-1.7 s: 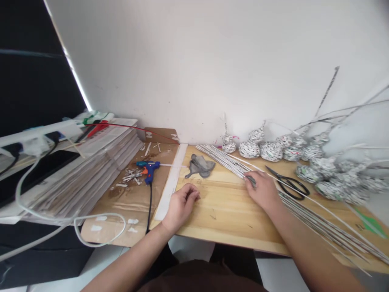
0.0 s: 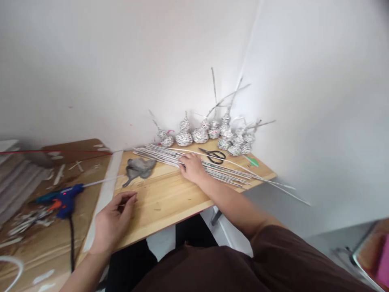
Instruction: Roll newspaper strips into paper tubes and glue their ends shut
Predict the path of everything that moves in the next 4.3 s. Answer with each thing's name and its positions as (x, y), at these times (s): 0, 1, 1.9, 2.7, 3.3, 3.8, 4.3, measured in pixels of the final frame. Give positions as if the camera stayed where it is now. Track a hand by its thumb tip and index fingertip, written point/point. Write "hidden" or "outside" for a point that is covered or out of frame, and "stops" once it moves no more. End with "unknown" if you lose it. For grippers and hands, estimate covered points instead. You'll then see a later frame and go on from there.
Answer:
bundle of rolled newspaper tubes: hidden hidden (189, 168) (185, 176) (180, 183) (187, 182) (182, 182)
left hand: (136, 198)/(135, 195) (139, 200)/(136, 201) (141, 203)/(140, 206) (153, 193)/(155, 193) (159, 161)/(167, 162) (175, 160)/(177, 159) (170, 154)/(173, 152)
right hand: (180, 165)/(179, 163) (240, 187)/(243, 175) (241, 187)/(244, 190) unknown

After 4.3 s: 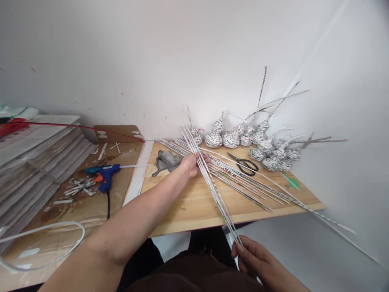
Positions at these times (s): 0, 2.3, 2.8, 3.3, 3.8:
bundle of rolled newspaper tubes: (211, 187) (183, 178) (188, 184) (185, 191) (180, 188)
left hand: (200, 154)/(203, 153) (155, 150)/(159, 148) (163, 153)/(167, 152) (163, 157)/(167, 156) (161, 157)/(167, 157)
right hand: (235, 241)/(234, 259) (228, 212)/(230, 223) (227, 211)/(229, 218) (254, 189)/(254, 193) (269, 209)/(272, 211)

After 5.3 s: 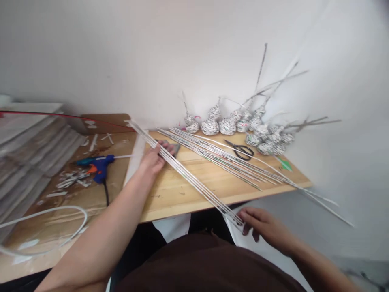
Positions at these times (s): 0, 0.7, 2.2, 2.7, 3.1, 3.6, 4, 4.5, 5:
bundle of rolled newspaper tubes: (185, 174) (178, 162) (191, 178) (194, 183) (197, 188) (197, 188) (196, 185) (195, 184) (191, 177)
left hand: (159, 145)/(161, 143) (154, 142)/(158, 140) (161, 146)/(164, 143) (164, 147)/(167, 144) (166, 147)/(168, 145) (167, 147)/(169, 145) (168, 146)/(169, 144) (167, 144)/(168, 142) (161, 139)/(164, 136)
right hand: (238, 212)/(240, 223) (249, 203)/(236, 206) (272, 180)/(273, 182) (268, 179)/(268, 182) (257, 179)/(264, 189) (250, 181)/(255, 189) (243, 177)/(240, 176) (190, 179)/(191, 186) (185, 175)/(182, 180)

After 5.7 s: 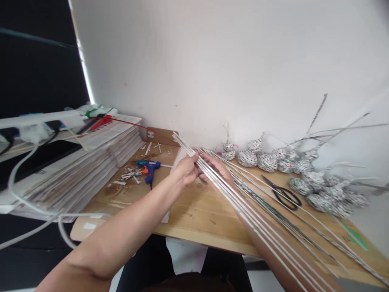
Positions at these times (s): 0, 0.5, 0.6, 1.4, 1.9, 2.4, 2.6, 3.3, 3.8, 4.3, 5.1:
bundle of rolled newspaper tubes: (234, 198) (228, 183) (228, 184) (228, 184) (236, 177) (236, 182) (236, 180) (229, 181) (215, 179) (209, 175) (213, 178)
left hand: (199, 153)/(202, 152) (198, 157)/(200, 156) (197, 158)/(199, 158) (191, 158)/(195, 156) (185, 154)/(189, 152) (187, 154)/(190, 154) (188, 155)/(191, 155) (190, 155)/(193, 156) (168, 144)/(175, 142) (166, 139)/(172, 136) (155, 138)/(150, 134)
right hand: (203, 177)/(204, 156) (201, 168)/(199, 161) (200, 169)/(199, 163) (219, 160)/(214, 158) (226, 155)/(221, 155) (233, 158)/(223, 159) (237, 155)/(224, 155) (202, 172)/(198, 166) (199, 175)/(195, 170) stops

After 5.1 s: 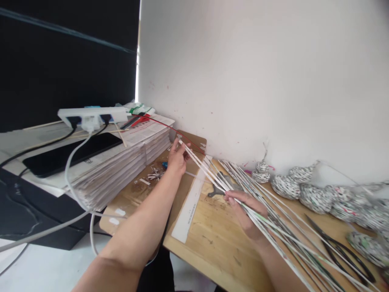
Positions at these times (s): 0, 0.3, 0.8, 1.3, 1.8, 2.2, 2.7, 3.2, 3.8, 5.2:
bundle of rolled newspaper tubes: (244, 207) (245, 208) (246, 210) (250, 210) (251, 211) (251, 211) (255, 211) (261, 214) (260, 215) (248, 206)
left hand: (184, 143)/(179, 138) (185, 146)/(180, 139) (187, 147)/(183, 141) (186, 149)/(182, 144) (187, 149)/(182, 146) (187, 150)/(182, 146) (187, 147)/(188, 149) (222, 175)/(225, 173) (223, 178)/(224, 178) (221, 168)/(227, 168)
right hand: (232, 200)/(228, 194) (232, 202)/(228, 194) (231, 203)/(227, 194) (232, 200)/(231, 192) (234, 198)/(232, 191) (234, 198)/(232, 190) (235, 196)/(234, 188) (237, 194)/(235, 186) (235, 198)/(233, 189) (222, 198)/(220, 205)

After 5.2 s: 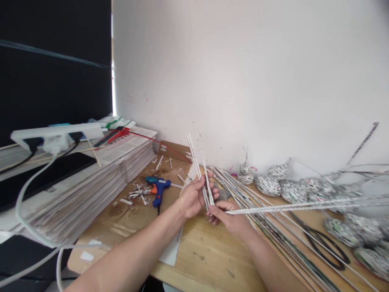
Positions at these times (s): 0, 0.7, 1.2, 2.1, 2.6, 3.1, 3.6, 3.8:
left hand: (205, 177)/(212, 175) (202, 175)/(206, 176) (200, 172)/(205, 176) (199, 171)/(204, 177) (200, 170)/(204, 177) (204, 173)/(207, 181) (206, 175)/(208, 183) (208, 176)/(210, 183)
right hand: (209, 207)/(208, 215) (211, 203)/(210, 210) (210, 205)/(210, 210) (207, 207)/(204, 212) (208, 208)/(210, 207) (205, 212)/(209, 211) (204, 213)/(208, 213) (205, 212)/(212, 214)

